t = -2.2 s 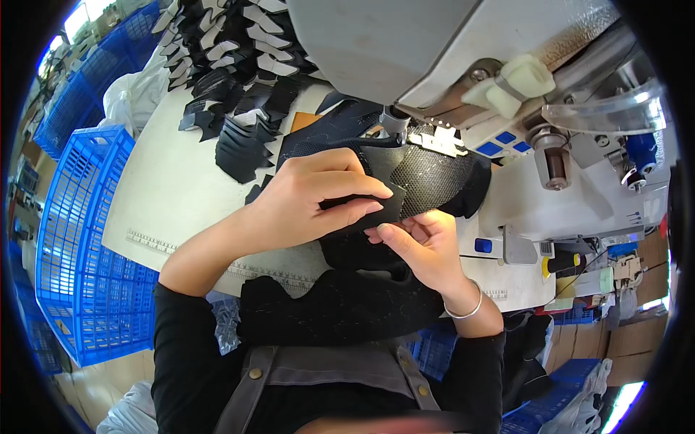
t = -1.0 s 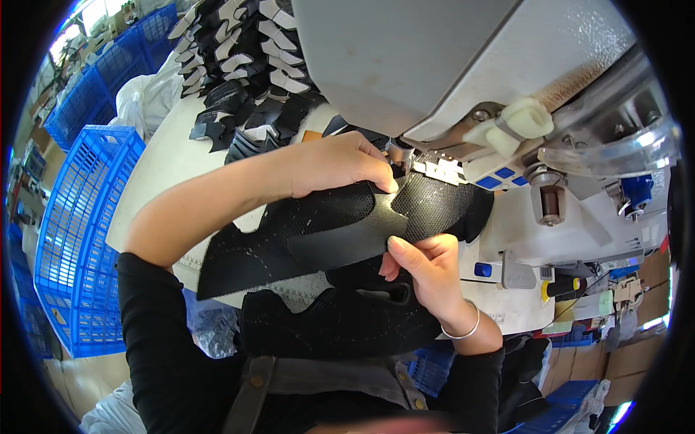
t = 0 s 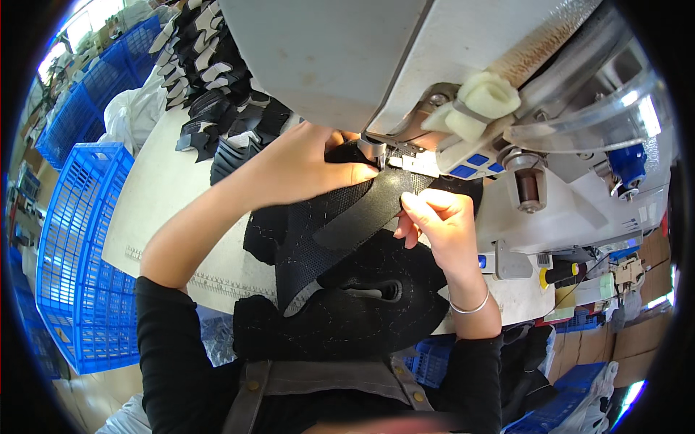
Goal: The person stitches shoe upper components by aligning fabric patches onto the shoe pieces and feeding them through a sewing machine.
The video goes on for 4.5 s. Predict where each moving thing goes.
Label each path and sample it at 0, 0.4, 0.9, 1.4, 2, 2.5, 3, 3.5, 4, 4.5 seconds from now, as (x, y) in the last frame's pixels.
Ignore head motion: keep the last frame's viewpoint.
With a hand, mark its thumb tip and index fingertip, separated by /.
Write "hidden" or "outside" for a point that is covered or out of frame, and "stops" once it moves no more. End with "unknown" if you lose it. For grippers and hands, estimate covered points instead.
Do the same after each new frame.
black mesh shoe upper: (391, 182) (404, 180) (395, 188) (401, 185) (368, 161) (442, 197) (454, 197) stops
black mesh shoe upper: (364, 302) (364, 302) (364, 302) (364, 302) (364, 302) (364, 302) (364, 302) (364, 302) (309, 300) (269, 314)
long black overlay patch: (364, 212) (388, 188) (385, 184) (378, 177) (385, 183) hidden hidden hidden hidden hidden
curved black overlay patch: hidden hidden hidden hidden hidden hidden hidden (199, 180) (177, 203) (325, 258)
left hand: (366, 173)/(353, 160) (351, 226)/(379, 196) (347, 188)/(363, 187) (343, 161)/(359, 166) (346, 199)/(370, 182) (351, 162)/(368, 162) (219, 114)/(207, 106) (200, 165)/(183, 156) (169, 215)/(165, 206) (340, 235)/(333, 214)
right hand: (402, 199)/(400, 217) (391, 205)/(382, 224) (427, 209)/(420, 195) (405, 213)/(403, 202) (430, 209)/(424, 194) (445, 166)/(450, 151) (453, 223)/(451, 193) (410, 285)/(414, 242) (424, 265)/(432, 246) (392, 246)/(393, 235)

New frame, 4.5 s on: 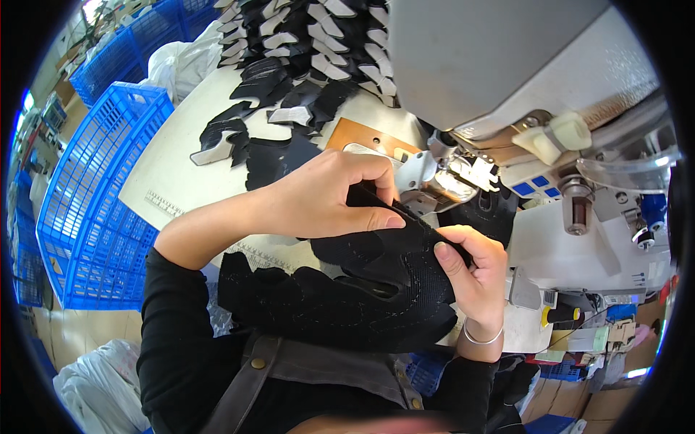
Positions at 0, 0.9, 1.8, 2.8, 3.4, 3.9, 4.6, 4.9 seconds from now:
black mesh shoe upper: (375, 277) (375, 245) (380, 224) (391, 226) (356, 203) (394, 225) (398, 228) (394, 214)
curved black overlay patch: (364, 244) (401, 198) (405, 191) hidden (381, 218) (416, 184) (417, 184) (417, 169)
left hand: (388, 224)/(386, 202) (421, 171)/(428, 158) (378, 198)/(419, 180) (386, 191)/(415, 176) (356, 194)/(375, 141) (365, 226)/(392, 165) (371, 231)/(391, 165) (371, 201)/(387, 151)
right hand: (433, 246)/(434, 237) (457, 201)/(458, 214) (455, 200)/(461, 186) (429, 251)/(450, 212) (447, 207)/(465, 188) (469, 215)/(465, 198) (471, 214)/(468, 200) (472, 208)/(468, 191)

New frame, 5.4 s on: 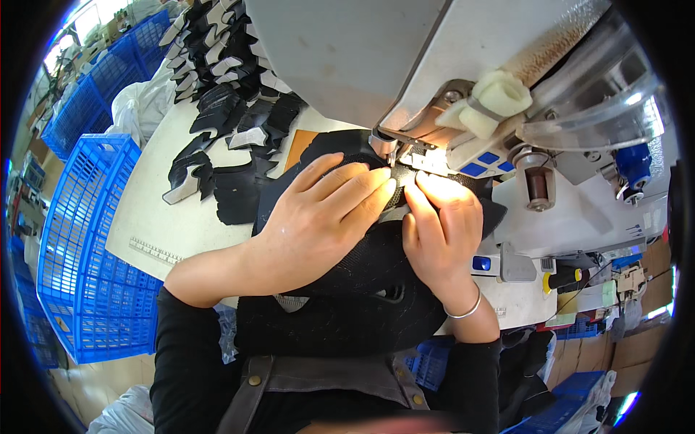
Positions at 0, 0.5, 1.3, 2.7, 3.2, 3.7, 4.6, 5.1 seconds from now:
black mesh shoe upper: (375, 212) (375, 207) (361, 214) (366, 209) (342, 183) (337, 189) (387, 192) (397, 199)
curved black overlay patch: (393, 179) (392, 175) hidden hidden (344, 138) (337, 143) (344, 146) (354, 151)
long black overlay patch: hidden hidden hidden hidden hidden (247, 192) (337, 225) (353, 228)
left hand: (365, 222)/(384, 186) (343, 192)/(376, 173) (363, 187)/(381, 168) (343, 179)/(349, 173) (260, 154)/(257, 137) (245, 204)/(235, 194) (338, 225)/(349, 209) (353, 229)/(367, 212)
right hand: (414, 204)/(413, 188) (388, 211)/(395, 195) (420, 261)/(395, 230) (419, 220)/(413, 190) (424, 215)/(410, 189) (427, 227)/(413, 191) (357, 266)/(358, 242) (363, 251)/(360, 232)

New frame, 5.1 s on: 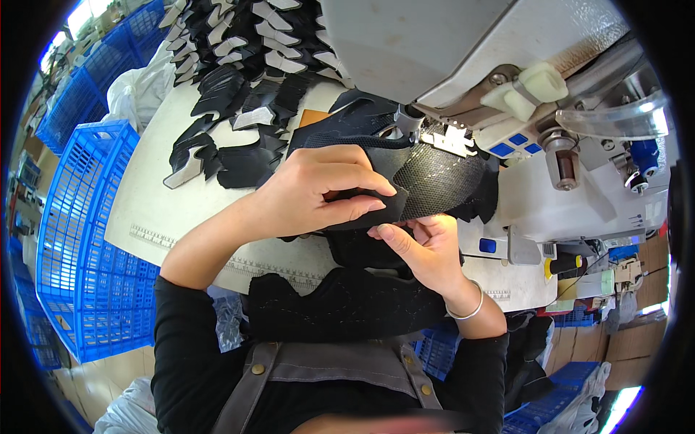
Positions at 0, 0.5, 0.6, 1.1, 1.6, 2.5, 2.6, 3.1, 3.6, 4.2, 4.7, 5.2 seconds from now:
black mesh shoe upper: (413, 179) (420, 174) (413, 173) (415, 178) (415, 175) (405, 156) (414, 149) (437, 152) (430, 157) (390, 136) (459, 182) (468, 183)
long black overlay patch: (369, 208) (371, 198) (375, 190) (352, 216) (368, 215) (378, 184) (394, 172) (412, 161) (399, 153) (411, 164) hidden hidden
left hand: (368, 209)/(384, 191) (374, 205)/(384, 161) (381, 186)/(382, 129) (396, 172)/(375, 161) (401, 158)/(393, 164) (370, 141)/(364, 110) (360, 176)/(368, 137) (377, 185)/(403, 161) (368, 141)/(387, 144) (379, 186)/(399, 169) (359, 119)/(374, 118) (327, 110)/(331, 106)
right hand: (378, 232)/(374, 212) (391, 217)/(384, 240) (396, 217)/(390, 245) (393, 216)/(387, 248) (414, 205)/(407, 234) (424, 174)/(414, 195) (419, 176)/(410, 198) (416, 196)/(413, 185) (429, 194)/(429, 178) (442, 187)/(440, 171) (472, 135)/(470, 123) (469, 198)/(466, 172)

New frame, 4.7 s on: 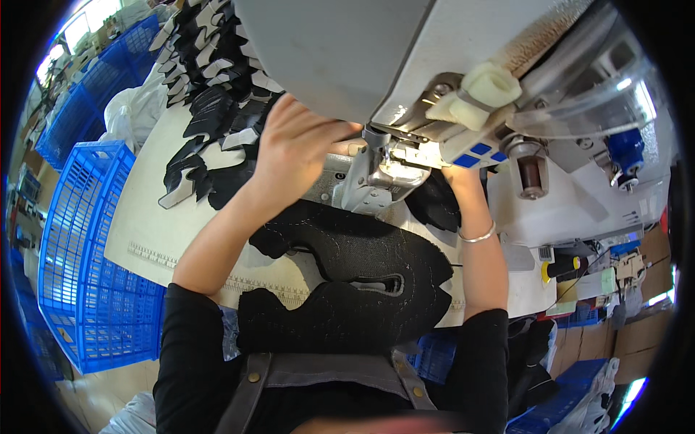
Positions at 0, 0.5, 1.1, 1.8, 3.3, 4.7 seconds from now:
black mesh shoe upper: (358, 282) (358, 282) (358, 282) (360, 266) (336, 254) (342, 237)
curved black patch with grey backing: (178, 192) (178, 192) (163, 191) (289, 259) (342, 209) (358, 191)
left hand: (324, 139)/(338, 137) (295, 132)/(299, 128) (178, 205)/(174, 188) (280, 228)/(282, 214) (345, 181)/(350, 169) (328, 209)/(354, 188)
right hand: (447, 141)/(444, 129) (448, 204)/(444, 179) (399, 273)/(410, 223) (396, 224)/(395, 214) (395, 207)/(403, 187) (401, 201)/(405, 174)

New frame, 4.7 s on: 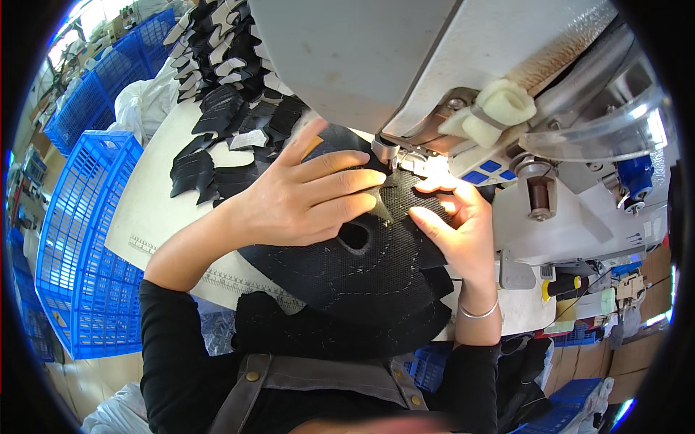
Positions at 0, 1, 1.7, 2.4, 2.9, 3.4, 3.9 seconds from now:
black mesh shoe upper: (353, 244) (362, 236) (351, 225) (366, 217) (375, 220) (368, 213) (380, 216)
curved black patch with grey backing: (375, 201) hidden (368, 184) (369, 171) (396, 181) hidden hidden
left hand: (342, 216)/(370, 196) (349, 202)/(366, 187) (342, 241)/(351, 163) (337, 211)/(333, 151) (358, 218)/(383, 191) (352, 192)/(371, 179) (359, 181)/(373, 165)
right hand: (416, 214)/(422, 187) (414, 234)/(429, 199) (434, 211)/(424, 197) (437, 202)/(424, 185) (402, 208)/(404, 193) (378, 210)/(384, 195) (366, 217)/(362, 188)

